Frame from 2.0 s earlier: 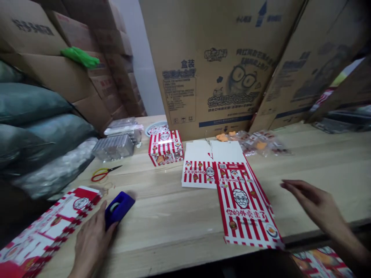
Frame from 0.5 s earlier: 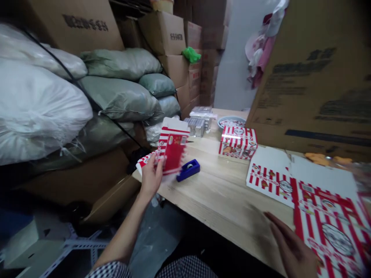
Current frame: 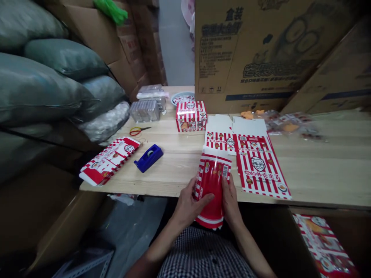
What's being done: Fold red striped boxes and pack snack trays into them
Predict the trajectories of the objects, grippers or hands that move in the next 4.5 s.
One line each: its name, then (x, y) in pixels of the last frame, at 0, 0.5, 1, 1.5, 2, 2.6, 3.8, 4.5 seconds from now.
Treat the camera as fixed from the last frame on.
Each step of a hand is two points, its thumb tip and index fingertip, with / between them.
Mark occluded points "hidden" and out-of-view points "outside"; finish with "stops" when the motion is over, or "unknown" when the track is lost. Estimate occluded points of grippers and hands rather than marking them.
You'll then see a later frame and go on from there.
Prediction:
red and white striped snack box: (212, 189) (215, 193) (207, 204) (202, 213) (203, 212) (201, 215) (202, 214) (204, 215)
left hand: (211, 193)/(204, 176) (207, 193)/(208, 187) (197, 179)/(200, 172) (185, 180)/(183, 167) (185, 184)/(187, 176) (188, 185)/(189, 182) (193, 180)/(192, 178) (196, 182)/(201, 182)
right hand: (224, 176)/(222, 167) (221, 180)/(221, 172) (218, 195)/(215, 177) (215, 196)/(211, 179) (218, 197)/(219, 177) (213, 193)/(211, 182) unknown

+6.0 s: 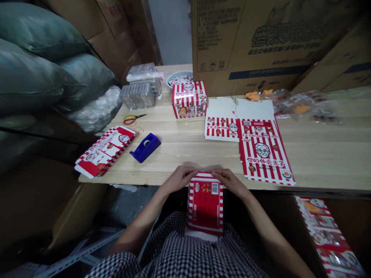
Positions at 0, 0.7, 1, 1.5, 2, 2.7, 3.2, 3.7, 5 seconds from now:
red and white striped snack box: (206, 205) (205, 206) (207, 209) (204, 201) (208, 194) (212, 192) (207, 185) hidden (204, 167)
left hand: (199, 173)/(204, 174) (197, 179)/(205, 175) (199, 190)/(208, 178) (192, 191)/(202, 183) (159, 162)/(156, 150) unknown
right hand: (212, 174)/(204, 173) (216, 179)/(207, 174) (220, 190)/(211, 179) (218, 188)/(210, 182) (206, 176)/(204, 172) (213, 184)/(211, 176) (212, 175)/(212, 166) unknown

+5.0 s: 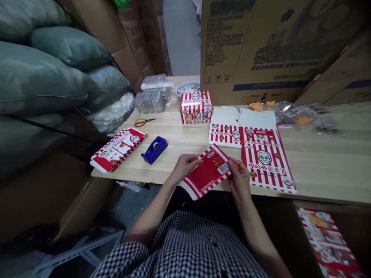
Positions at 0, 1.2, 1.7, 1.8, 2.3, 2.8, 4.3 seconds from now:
clear plastic snack tray: (305, 118) (305, 118) (304, 113) (314, 105) (259, 128) (196, 143) (148, 158)
right hand: (230, 161)/(230, 160) (281, 107)/(287, 105) (297, 108)/(302, 106) (312, 101)/(316, 100) (273, 124)/(270, 124) (237, 131)/(229, 133) (200, 177)/(193, 148)

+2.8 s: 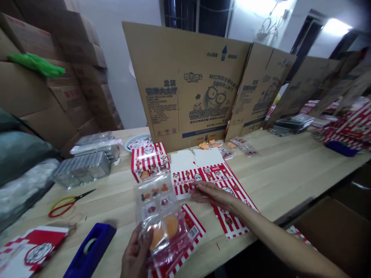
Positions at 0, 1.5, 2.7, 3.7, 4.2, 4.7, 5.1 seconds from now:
red and white striped snack box: (180, 241) (180, 229) (193, 234) (181, 229) (206, 203) (218, 197) (188, 226)
clear plastic snack tray: (159, 213) outside outside (140, 266) (158, 249) (172, 235) (182, 226)
left hand: (156, 227)/(149, 216) outside outside outside/(114, 273) unknown
right hand: (198, 186)/(192, 187) (175, 277)/(156, 227) outside/(157, 250) outside/(152, 238) (199, 231)/(192, 209) (217, 225)/(206, 209) (184, 270)/(201, 218)

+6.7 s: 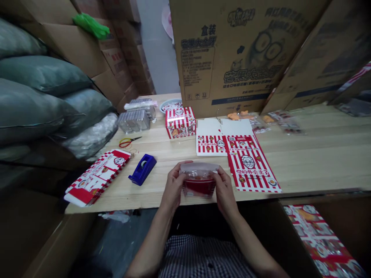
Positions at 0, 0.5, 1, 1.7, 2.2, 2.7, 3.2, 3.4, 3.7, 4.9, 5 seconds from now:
red and white striped snack box: (199, 180) (197, 180) (199, 180) (202, 182) (200, 228) (200, 230) (201, 227) (201, 226) (202, 225) (203, 229) (202, 229)
left hand: (190, 177)/(192, 163) (184, 173)/(190, 168) (187, 171)/(193, 169) (190, 172)/(194, 161) (189, 199)/(193, 189) (189, 204)/(194, 198) (194, 198)/(199, 195) (196, 197)/(202, 193) (198, 195)/(201, 194) (191, 205)/(199, 198) (190, 204)/(198, 198)
right hand: (212, 172)/(209, 172) (210, 171)/(209, 167) (227, 171)/(223, 173) (214, 170)/(211, 168) (209, 197)/(206, 191) (212, 203)/(205, 200) (208, 196)/(204, 198) (207, 197)/(200, 193) (207, 194)/(201, 193) (213, 209)/(206, 196) (213, 210)/(203, 197)

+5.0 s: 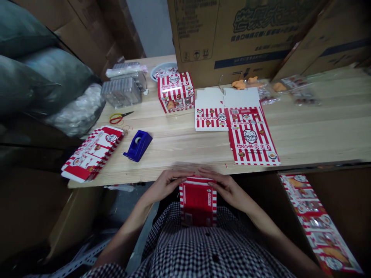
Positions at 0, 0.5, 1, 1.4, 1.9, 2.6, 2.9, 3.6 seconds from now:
red and white striped snack box: (198, 202) (196, 202) (200, 161) (194, 173) (191, 160) (185, 156) (184, 157) (193, 161)
left hand: (187, 179)/(195, 174) (188, 180)/(193, 175) (129, 151)/(128, 154) (125, 151)/(128, 151) (123, 161)/(124, 164) (181, 158)/(164, 142) (184, 154)/(169, 143) (190, 161)/(190, 154)
right hand: (210, 184)/(200, 173) (206, 180)/(200, 174) (216, 156)/(214, 146) (211, 163)/(209, 154) (209, 155)/(208, 144) (194, 162)/(189, 158) (193, 164)/(188, 160) (201, 160)/(205, 136)

